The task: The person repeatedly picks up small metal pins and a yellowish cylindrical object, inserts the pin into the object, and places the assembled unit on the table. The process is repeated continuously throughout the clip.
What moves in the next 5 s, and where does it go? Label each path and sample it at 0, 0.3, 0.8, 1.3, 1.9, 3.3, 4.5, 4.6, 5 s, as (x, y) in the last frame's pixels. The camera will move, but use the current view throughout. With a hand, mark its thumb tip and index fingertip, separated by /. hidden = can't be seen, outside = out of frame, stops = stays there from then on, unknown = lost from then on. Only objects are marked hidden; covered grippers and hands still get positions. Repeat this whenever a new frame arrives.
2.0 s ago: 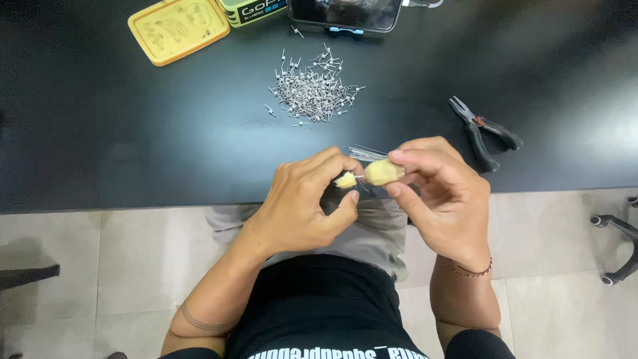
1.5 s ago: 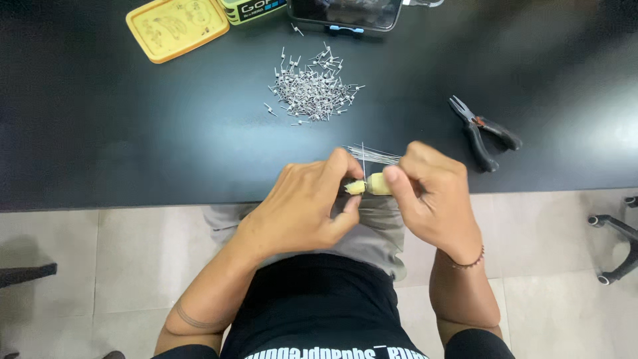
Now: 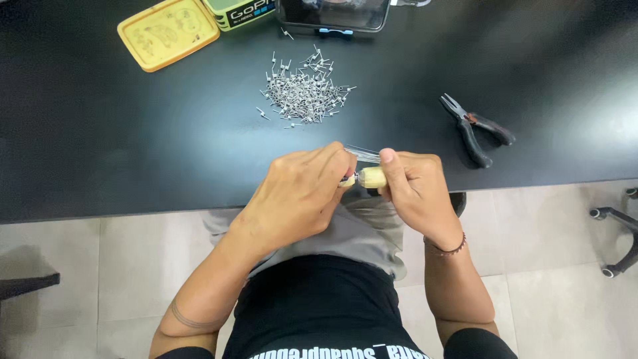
black-handled rod tool with yellow tape: (346, 182) (340, 181) (346, 184) (328, 149) (306, 145) (340, 218) (332, 185) (333, 185) (340, 184)
wooden winding tool with yellow tape: (376, 177) (376, 176) (375, 178) (402, 148) (414, 164) (421, 210) (389, 172) (385, 173) (371, 178)
thin metal wire pin: (356, 177) (352, 176) (355, 178) (345, 141) hidden hidden hidden hidden hidden
thin metal wire pin: hidden hidden hidden hidden hidden (357, 220) (351, 186) (352, 185) (358, 200)
left hand: (338, 175)/(341, 177) (342, 190)/(335, 176) (344, 183)/(340, 183) (337, 165)/(323, 135) (331, 158)/(306, 129) (343, 221)/(343, 212) (343, 195)/(344, 180) stops
right hand: (386, 152)/(390, 199) (377, 181)/(380, 163) (383, 154)/(382, 197) (407, 150)/(398, 130) (394, 151)/(391, 155) (379, 194)/(367, 205) (386, 184)/(398, 164) (387, 186)/(389, 164) (372, 187)/(374, 164)

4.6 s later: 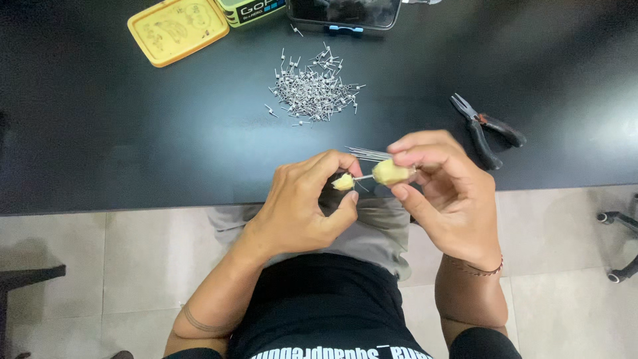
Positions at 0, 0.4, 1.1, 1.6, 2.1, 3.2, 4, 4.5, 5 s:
black-handled rod tool with yellow tape: (341, 183) (348, 183) (350, 184) (349, 181) (349, 178) (307, 140) (338, 208) (347, 219) (337, 184)
wooden winding tool with yellow tape: (394, 173) (379, 177) (380, 181) (380, 179) (379, 175) (414, 166) (431, 199) (426, 214) (405, 203)
thin metal wire pin: (360, 184) (366, 199) (363, 195) (361, 180) (361, 174) hidden hidden hidden hidden
thin metal wire pin: hidden hidden hidden hidden hidden hidden (379, 196) (361, 219) (356, 190)
left hand: (352, 195)/(355, 178) (355, 191)/(356, 179) (350, 193)/(351, 175) (354, 189)/(347, 175) (351, 182)/(345, 171) (334, 158)/(307, 126) (344, 217)/(347, 203) (351, 226)/(352, 215) (339, 194)/(350, 182)
right hand: (396, 186)/(398, 163) (381, 187)/(383, 163) (381, 185)/(387, 175) (383, 172)/(386, 180) (389, 163)/(391, 184) (392, 155)/(391, 155) (392, 184)/(382, 185) (386, 193)/(371, 204) (371, 207)/(361, 186)

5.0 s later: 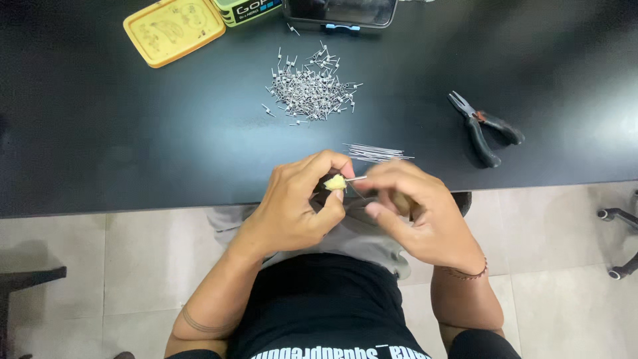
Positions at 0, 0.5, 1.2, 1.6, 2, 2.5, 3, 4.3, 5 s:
black-handled rod tool with yellow tape: (333, 183) (339, 181) (354, 192) (348, 186) (344, 180) (346, 176) (342, 179) (338, 219) (329, 183)
wooden winding tool with yellow tape: (401, 201) (382, 174) (379, 189) (376, 183) (374, 176) (376, 171) (380, 173) (417, 213) (395, 197)
thin metal wire pin: (352, 188) (358, 187) (363, 187) (360, 183) (355, 184) (357, 174) (355, 174) hidden hidden
thin metal wire pin: hidden hidden hidden hidden hidden hidden hidden (353, 223) (349, 188)
left hand: (336, 193)/(345, 181) (341, 193)/(353, 179) (353, 201)/(373, 177) (349, 191)/(347, 180) (347, 187)/(342, 174) (344, 181)/(343, 169) (348, 192)/(339, 172) (343, 227)/(345, 218) (333, 193)/(343, 177)
right hand: (367, 206)/(357, 185) (385, 185)/(385, 158) (392, 162)/(407, 205) (385, 163)/(400, 197) (377, 177)/(380, 174) (379, 169)/(382, 170) (382, 180)/(383, 161) (379, 195)/(364, 205) (365, 210)/(355, 185)

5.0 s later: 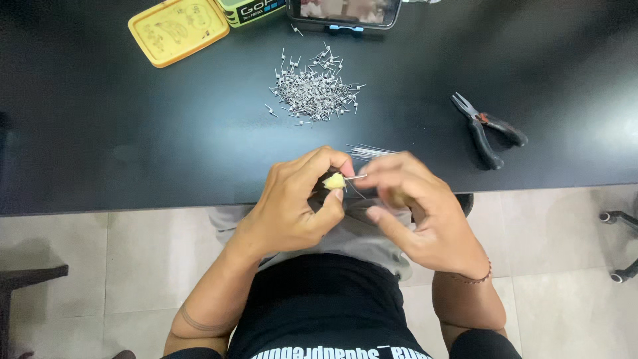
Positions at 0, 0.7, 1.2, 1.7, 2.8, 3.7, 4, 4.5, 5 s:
black-handled rod tool with yellow tape: (332, 182) (342, 183) (353, 186) (350, 178) (345, 172) (312, 151) (309, 172) (350, 218) (346, 189)
wooden winding tool with yellow tape: (399, 197) (372, 179) (378, 180) (377, 174) (384, 165) (403, 168) (423, 173) (428, 215) (423, 207)
thin metal wire pin: (352, 187) (358, 191) (362, 182) (357, 176) (358, 167) hidden hidden hidden hidden
thin metal wire pin: hidden hidden hidden hidden hidden hidden (382, 150) (365, 218) (361, 193)
left hand: (337, 193)/(347, 177) (348, 191)/(351, 181) (351, 193)/(376, 164) (345, 184)/(367, 163) (348, 184)/(344, 165) (324, 159)/(310, 144) (322, 180)/(313, 159) (355, 221)/(354, 215) (349, 199)/(361, 185)
right hand: (368, 210)/(358, 185) (382, 183)/(378, 175) (390, 162)/(372, 165) (375, 171)/(380, 156) (382, 173)/(385, 154) (388, 155)/(387, 159) (392, 160)/(390, 157) (392, 194)/(376, 206) (376, 200)/(369, 196)

